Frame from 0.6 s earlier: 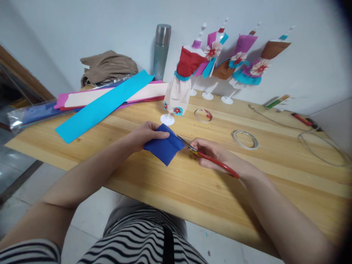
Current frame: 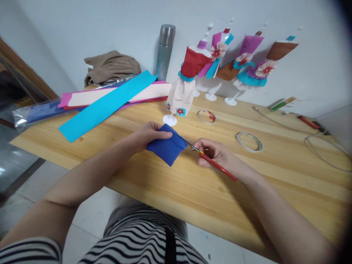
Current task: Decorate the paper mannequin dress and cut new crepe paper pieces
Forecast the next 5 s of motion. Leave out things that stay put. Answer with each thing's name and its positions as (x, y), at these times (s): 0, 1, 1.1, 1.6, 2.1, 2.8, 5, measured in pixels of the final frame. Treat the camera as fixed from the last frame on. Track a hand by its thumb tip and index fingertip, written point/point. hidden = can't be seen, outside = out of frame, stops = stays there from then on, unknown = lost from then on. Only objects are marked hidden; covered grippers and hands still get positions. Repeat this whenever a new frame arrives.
dark blue crepe paper piece: (167, 144) (167, 144) (167, 145) (169, 148) (169, 148) (169, 150) (171, 151)
left hand: (175, 136)/(174, 138) (176, 136)/(173, 138) (176, 137)/(175, 139) (178, 138)/(176, 142) (178, 136)/(177, 141) (178, 138)/(176, 141) (180, 140)/(178, 145)
right hand: (192, 162)/(198, 155) (200, 159)/(198, 155) (200, 160)/(199, 156) (196, 162)/(195, 156) (192, 160)/(197, 155) (199, 161)/(197, 158) (190, 160)/(186, 161)

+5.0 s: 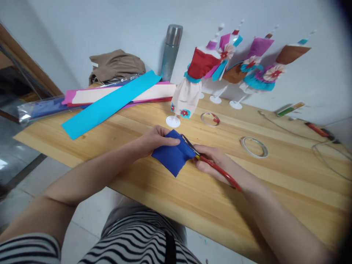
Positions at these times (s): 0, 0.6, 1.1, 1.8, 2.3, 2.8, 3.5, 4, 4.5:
dark blue crepe paper piece: (174, 153) (174, 153) (173, 154) (173, 157) (172, 157) (172, 156) (160, 120) (164, 126) (168, 131)
scissors with red and yellow handles: (208, 161) (206, 162) (206, 160) (202, 161) (200, 159) (201, 159) (197, 166) (196, 166) hidden
left hand: (184, 143)/(181, 147) (184, 143)/(180, 147) (184, 144)/(181, 148) (185, 147)/(179, 151) (186, 147)/(180, 150) (186, 147)/(181, 150) (164, 109)/(163, 114) (166, 115)/(165, 119) (173, 119)/(169, 124)
right hand: (194, 163)/(189, 163) (189, 163)/(189, 165) (196, 161)/(187, 164) (183, 162)/(188, 162) (182, 160)/(184, 160) (183, 159)/(185, 162) (187, 169)/(190, 160) (186, 167)/(190, 159) unknown

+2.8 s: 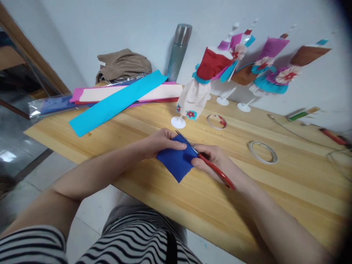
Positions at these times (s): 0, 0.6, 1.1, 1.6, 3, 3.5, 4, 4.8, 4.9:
dark blue crepe paper piece: (178, 158) (167, 120) (170, 126) (174, 131) (177, 137) (182, 149) (184, 147) (182, 133) (183, 132)
scissors with red and yellow handles: (207, 161) (201, 168) (200, 168) hidden (200, 176) stops
left hand: (192, 148)/(187, 152) (170, 109)/(169, 114) (173, 115)/(171, 119) (180, 119)/(174, 124) (184, 125)/(178, 129) (194, 143)/(189, 135) (193, 152)/(188, 148) (186, 128)/(183, 134) (187, 128)/(182, 135)
right hand: (188, 161)/(190, 164) (191, 171)/(195, 162) (190, 169)/(194, 161) unknown

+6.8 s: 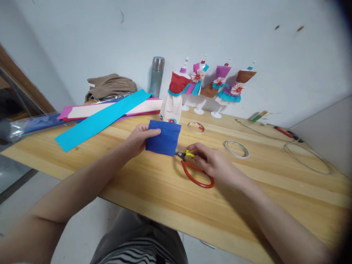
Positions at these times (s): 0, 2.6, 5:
dark blue crepe paper piece: (163, 138) (167, 153) (169, 158)
scissors with red and yellow handles: (194, 164) hidden (204, 167)
left hand: (164, 131)/(166, 134) (170, 148)/(166, 152) (172, 153)/(166, 157)

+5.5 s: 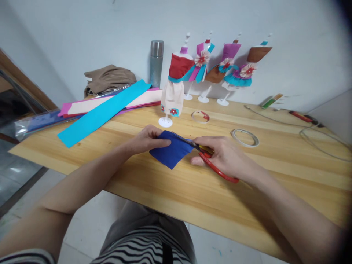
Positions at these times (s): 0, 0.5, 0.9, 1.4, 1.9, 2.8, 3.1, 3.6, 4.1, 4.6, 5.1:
dark blue crepe paper piece: (171, 150) (171, 149) (164, 132) (162, 127) (162, 126) (165, 130) (165, 131) (165, 132) (165, 132) (172, 140) (177, 145)
scissors with red and yellow handles: (207, 156) (207, 154) (204, 164) (193, 168) (184, 167) stops
thin blue paper scrap: hidden hidden hidden (201, 152) (201, 153) (202, 156) (224, 150) (225, 149) stops
left hand: (173, 145)/(168, 149) (173, 144)/(167, 148) (164, 125)/(164, 126) (161, 119)/(162, 120) (161, 119)/(162, 121) (164, 123)/(165, 127) (165, 123)/(165, 127) (166, 124)/(166, 126) (165, 124)/(166, 128) (174, 131)/(173, 136) (178, 139)/(173, 145)
right hand: (185, 157)/(189, 154) (185, 154)/(192, 155) (190, 166)/(198, 160) (187, 176)/(180, 161) (178, 152)/(178, 155) (207, 156)/(208, 161) (223, 151)/(223, 151) (239, 141)/(249, 151) (238, 145)/(231, 145) (207, 131)/(201, 127) (180, 140)/(186, 144)

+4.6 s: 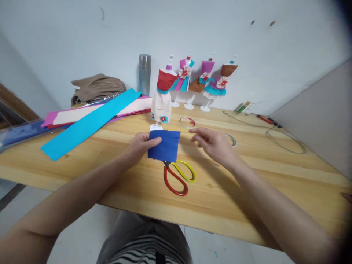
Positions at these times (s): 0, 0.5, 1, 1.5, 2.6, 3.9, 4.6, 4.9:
dark blue crepe paper piece: (164, 146) (168, 151) (173, 146) (175, 142) (171, 147) (172, 137) stops
left hand: (165, 138)/(164, 143) (169, 146)/(165, 151) (164, 137)/(159, 146) (163, 150)/(168, 146) (165, 143)/(166, 143) (163, 140)/(161, 139) stops
right hand: (194, 136)/(188, 133) (171, 146)/(176, 149) (174, 146)/(177, 145) (176, 145)/(181, 149) (178, 142)/(180, 143) (180, 143)/(186, 144) (179, 144)/(185, 144) (177, 144)/(185, 144)

